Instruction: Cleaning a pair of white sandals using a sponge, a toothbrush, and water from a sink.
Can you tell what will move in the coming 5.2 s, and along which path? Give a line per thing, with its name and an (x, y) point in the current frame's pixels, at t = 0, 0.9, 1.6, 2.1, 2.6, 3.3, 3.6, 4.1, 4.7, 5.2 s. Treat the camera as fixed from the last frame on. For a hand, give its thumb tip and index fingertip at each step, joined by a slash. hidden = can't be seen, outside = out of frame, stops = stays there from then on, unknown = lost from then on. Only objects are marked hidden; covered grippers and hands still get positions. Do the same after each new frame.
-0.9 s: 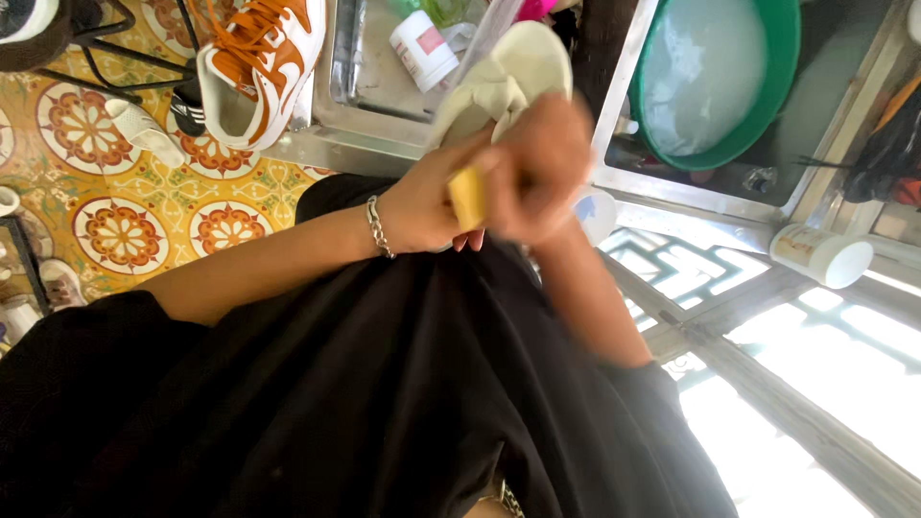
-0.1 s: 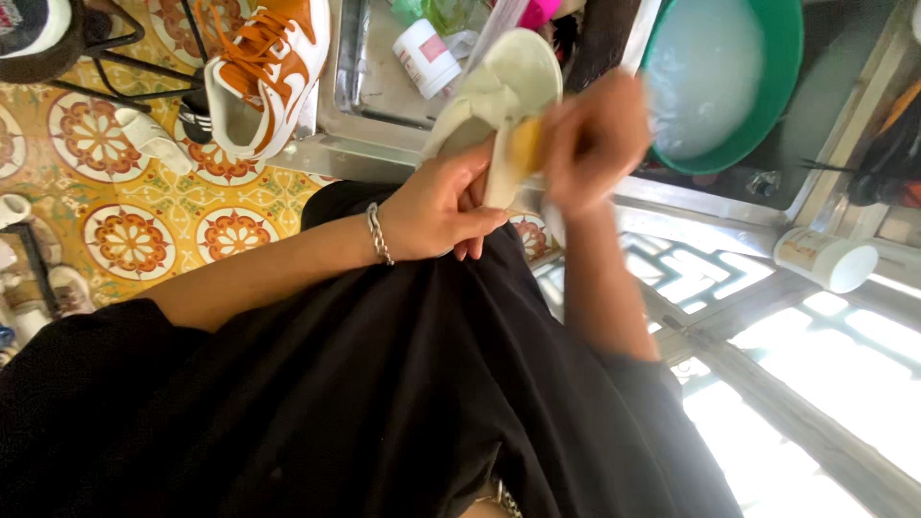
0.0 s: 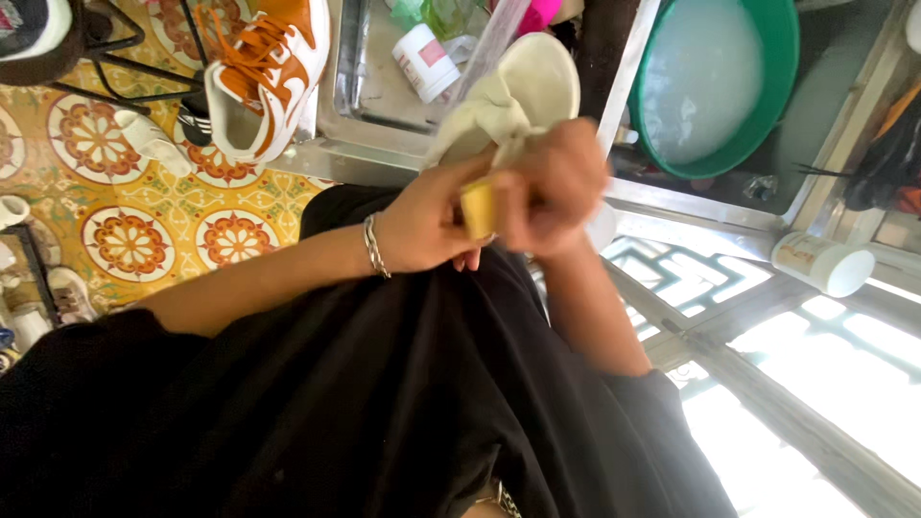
white cross-strap sandal: (507, 112) (470, 102) (496, 41) (509, 22) (524, 3) (519, 39) (522, 26) (546, 12) (648, 105) (646, 135)
left hand: (491, 228)/(513, 162) (468, 100)/(473, 93) (486, 40)/(488, 50) (488, 35)/(475, 65) (511, 100)/(505, 88) (519, 63)/(504, 86) (523, 31)/(483, 65) (523, 31)/(492, 70) outside outside
right hand: (521, 157)/(526, 177) (527, 60)/(475, 82) (515, 45)/(489, 39) (516, 51)/(508, 50) (570, 91)/(538, 75) (511, 86)/(527, 89) (498, 89)/(507, 74) (523, 81)/(534, 82) (661, 169)/(638, 160) (660, 189)/(638, 181)

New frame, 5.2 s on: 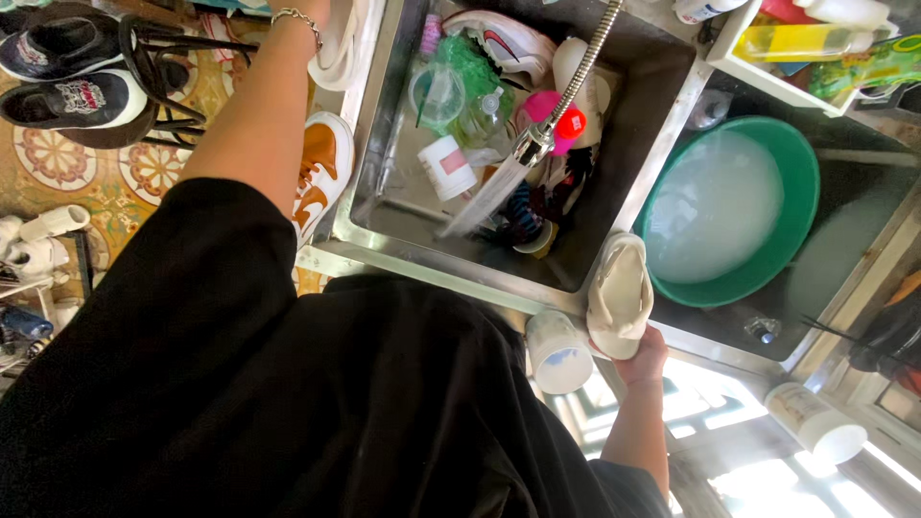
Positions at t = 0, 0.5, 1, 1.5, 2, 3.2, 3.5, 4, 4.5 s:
white cross-strap sandal: (620, 295) (608, 298) (597, 289) stops
white cross-strap sandal: (338, 36) (357, 44) (434, 178) (494, 206) (497, 208) (491, 203) (481, 193) (481, 171) (469, 166)
left hand: outside (343, 7)/outside (446, 180)/(467, 127) (485, 206)/(496, 175) (500, 193)/(514, 152) (520, 219)/(487, 212) (515, 191)/(480, 207) (527, 194)/(490, 192) (508, 175)/(486, 186)
right hand: (646, 323)/(627, 308) (634, 327)/(631, 341) (648, 312)/(629, 311) (690, 314)/(690, 301) (515, 259)/(537, 254) (490, 249)/(501, 247) (477, 239)/(487, 244) (494, 207)/(499, 216) (485, 205)/(492, 205)

